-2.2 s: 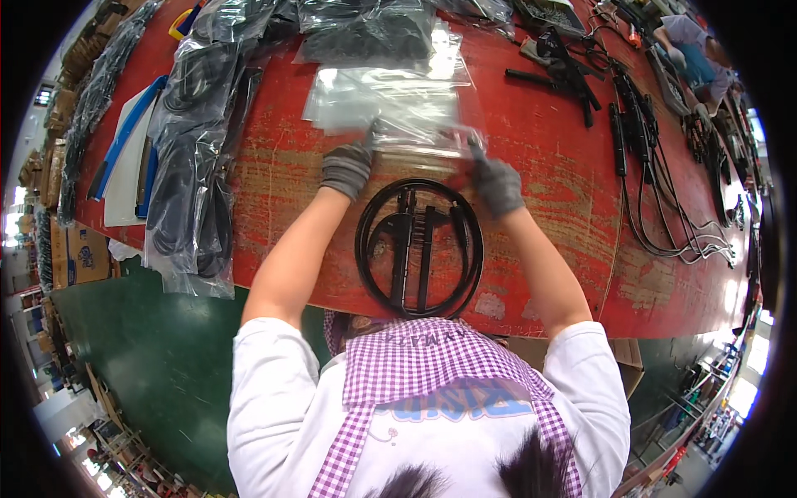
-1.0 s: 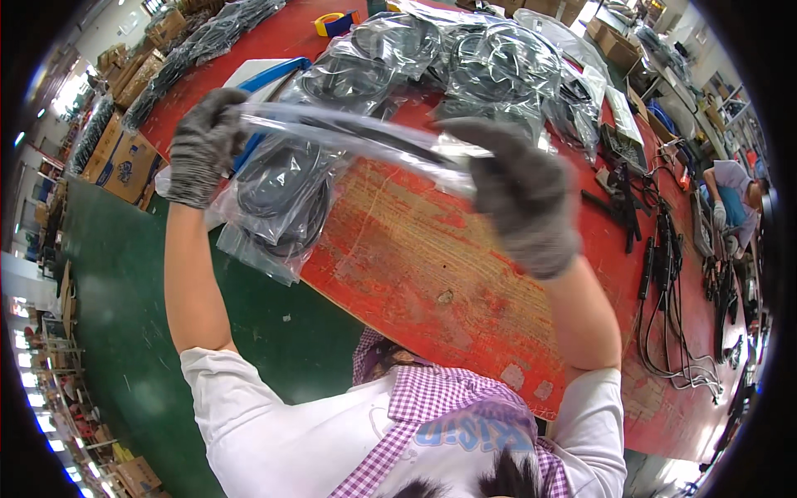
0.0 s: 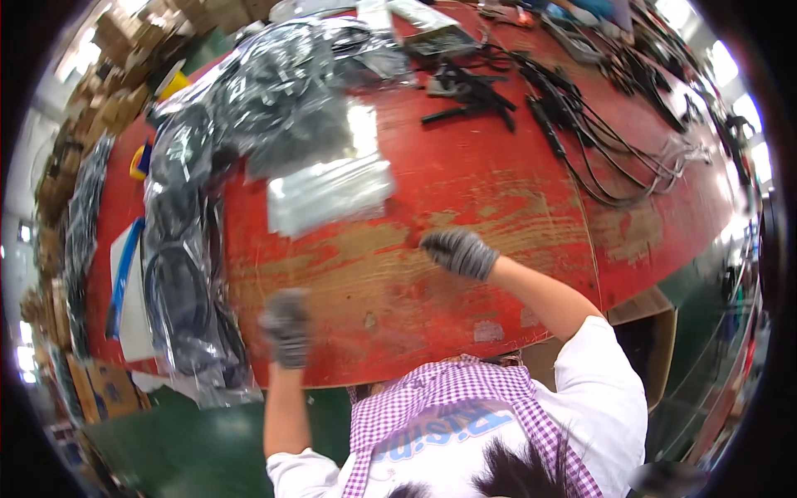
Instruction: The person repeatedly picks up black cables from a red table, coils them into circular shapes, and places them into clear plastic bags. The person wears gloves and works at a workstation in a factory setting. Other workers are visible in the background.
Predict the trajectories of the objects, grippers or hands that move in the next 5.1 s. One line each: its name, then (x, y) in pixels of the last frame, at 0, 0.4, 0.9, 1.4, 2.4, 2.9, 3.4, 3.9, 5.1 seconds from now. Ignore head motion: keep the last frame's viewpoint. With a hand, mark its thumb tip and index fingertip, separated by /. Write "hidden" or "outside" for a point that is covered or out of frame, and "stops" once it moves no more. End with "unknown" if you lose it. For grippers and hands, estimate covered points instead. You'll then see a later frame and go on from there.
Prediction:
black welding cable with electrode holder: (583, 184) (591, 191) (591, 212) (552, 248) (414, 302) (292, 211) (426, 222) (432, 260) (410, 310)
left hand: (279, 311)/(271, 301) (418, 307)/(418, 293) (452, 251)/(456, 236) (447, 270)/(455, 282) (327, 203)/(328, 191) (167, 193)/(173, 226) (376, 147)/(381, 185) (464, 319)/(442, 314) (394, 313)/(368, 282)
right hand: (432, 252)/(427, 244) (550, 159)/(564, 154) (509, 251)/(507, 243) (439, 313)/(442, 291) (451, 277)/(458, 260) (548, 193)/(557, 194) (415, 172)/(440, 155) (469, 218)/(459, 225) (431, 190)/(438, 166)

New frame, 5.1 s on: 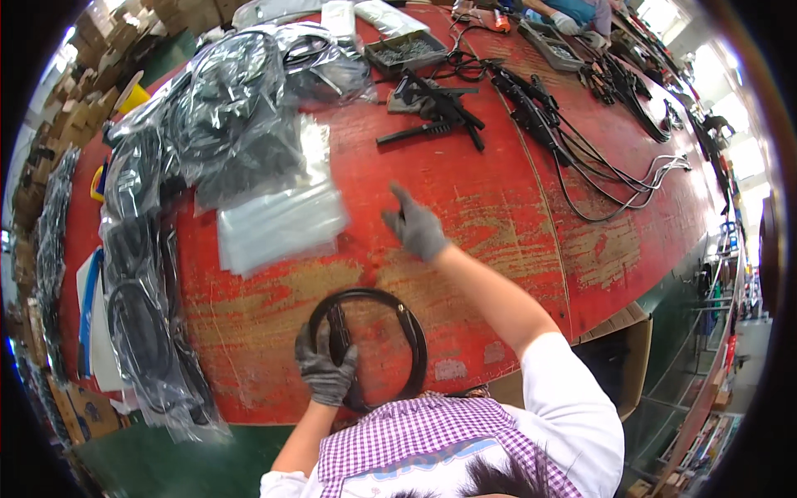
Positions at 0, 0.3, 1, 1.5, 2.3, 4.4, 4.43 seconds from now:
black wire brush: (411, 133) (427, 130) (370, 337) (369, 355) stops
clear plastic bag: hidden hidden hidden hidden (281, 238) (270, 255) (264, 262)
left hand: (353, 351)/(323, 323) (351, 353)/(322, 323) (349, 347)/(323, 316) (351, 345)/(325, 317) (298, 315)/(291, 305) (283, 303)/(273, 292) (285, 306)/(272, 293)
right hand: (387, 220)/(396, 192) (379, 143)/(395, 142) (384, 370)/(382, 346) (396, 373)/(397, 337) (352, 250)/(352, 242) (309, 248)/(313, 244) (307, 254)/(310, 251)

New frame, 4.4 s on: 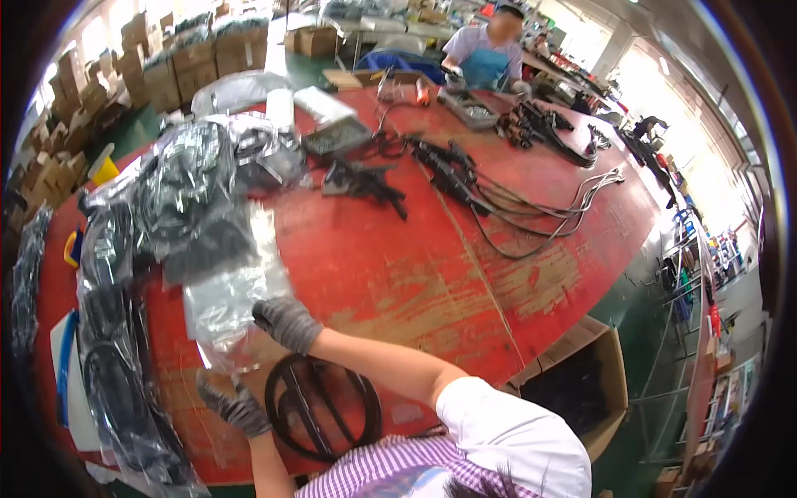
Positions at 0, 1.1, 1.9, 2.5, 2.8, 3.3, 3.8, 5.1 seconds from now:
black welding cable with electrode holder: (323, 407) (323, 407) (323, 407) (318, 417) (314, 419) (313, 408) (296, 368) (115, 382)
black wire brush: (330, 405) (330, 405) (330, 405) (319, 415) (320, 420) (336, 404) (366, 372) hidden
clear plastic bag: (230, 324) (285, 317) (307, 332) (322, 398) (310, 406) (301, 398) (277, 353) (128, 399)
left hand: (251, 365)/(238, 354) (254, 359)/(248, 329) (265, 396)/(263, 384) (303, 476)/(296, 468) (314, 473)/(305, 467) (260, 405)/(273, 417) (152, 346)/(151, 325) (295, 389)/(293, 381)
right hand: (268, 317)/(270, 315) (332, 317)/(330, 312) (366, 375)/(350, 367) (396, 438)/(367, 440) (396, 437)/(371, 442) (366, 422)/(344, 413) (333, 258)/(311, 249) (478, 234)/(493, 223)

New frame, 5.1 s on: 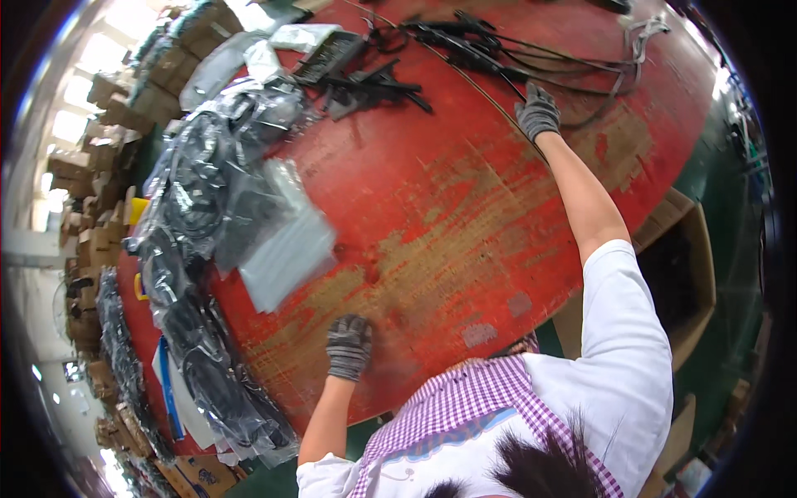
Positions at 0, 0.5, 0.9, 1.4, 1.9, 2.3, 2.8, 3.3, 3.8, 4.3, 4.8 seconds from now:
black welding cable with electrode holder: (542, 110) (566, 113) (517, 207) (462, 227) (260, 283) (280, 338) (248, 354) (287, 351) (390, 317) (385, 323) (386, 329)
left hand: (367, 328)/(363, 320) (386, 249)/(383, 229) (400, 329)/(389, 318) (357, 336)/(363, 337) (190, 367)/(197, 360) (259, 306)/(262, 290) (177, 391)/(194, 407) (246, 320)/(250, 296) (456, 358)/(438, 354) (367, 336)/(327, 332) (398, 329)/(375, 302)
right hand: (521, 104)/(535, 87) (481, 165)/(476, 157) (429, 296)/(433, 285) (367, 328)/(366, 316) (505, 203)/(512, 201) (309, 356)/(295, 339) (479, 179)/(482, 174) (275, 286)/(291, 262) (404, 251)/(404, 251) (407, 276)/(401, 261) (410, 290)/(397, 270)

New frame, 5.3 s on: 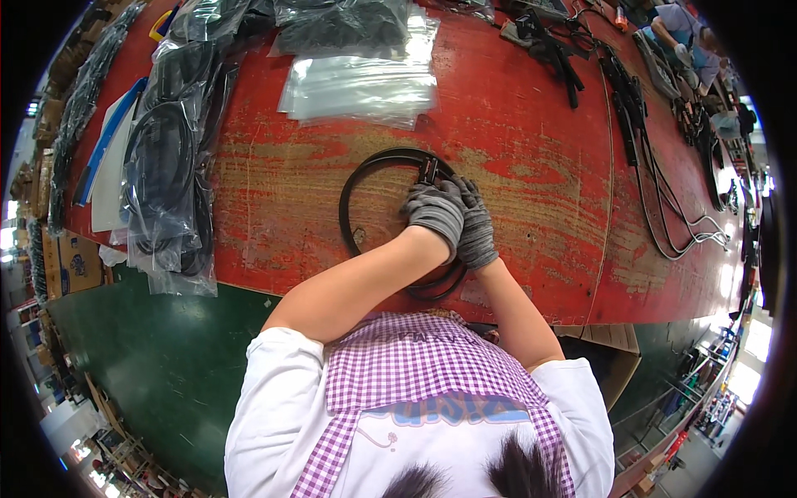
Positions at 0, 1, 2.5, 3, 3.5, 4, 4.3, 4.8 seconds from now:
black welding cable with electrode holder: (405, 222) (406, 225) (400, 240) (397, 237) stops
black wire brush: hidden hidden (618, 127) (406, 239) stops
left hand: (453, 229)/(437, 182) (397, 206)/(395, 196) (351, 233)/(353, 208) (353, 228)/(353, 203) (352, 228)/(346, 203) (372, 224)/(361, 184) (382, 184)/(375, 171) (364, 112)/(370, 117)
right hand: (440, 216)/(443, 183) (450, 210)/(453, 182) (632, 143)/(617, 146) (448, 243)/(453, 219) (446, 228)/(447, 217) (434, 134)/(434, 131) (380, 104)/(382, 95) (371, 89)/(380, 87)

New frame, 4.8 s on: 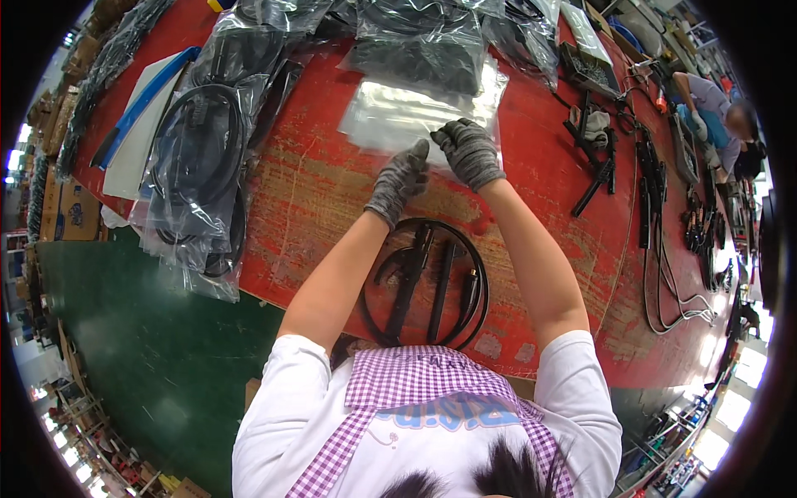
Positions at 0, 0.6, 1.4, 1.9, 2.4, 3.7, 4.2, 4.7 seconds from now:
black welding cable with electrode holder: (423, 286) (423, 286) (423, 286) (423, 286) (414, 295) (205, 126) stops
black wire brush: (441, 290) (441, 290) (441, 290) (441, 290) (426, 308) hidden hidden hidden
clear plastic bag: (426, 134) (428, 147) (435, 150) (471, 198) (438, 251) (178, 157) (207, 143) (207, 143)
left hand: (422, 156)/(425, 160) (418, 171)/(409, 177) (390, 173)/(391, 165) (389, 214)/(407, 202) (348, 293)/(349, 283) (138, 178)/(139, 172) (124, 190)/(125, 188) (366, 221)/(377, 215)
right hand: (436, 136)/(444, 135) (450, 185)/(457, 180) (453, 198)/(449, 186) (490, 277)/(490, 247) (460, 336)/(453, 317) (264, 286)/(254, 277) (503, 277)/(499, 266) (634, 252)/(641, 252)

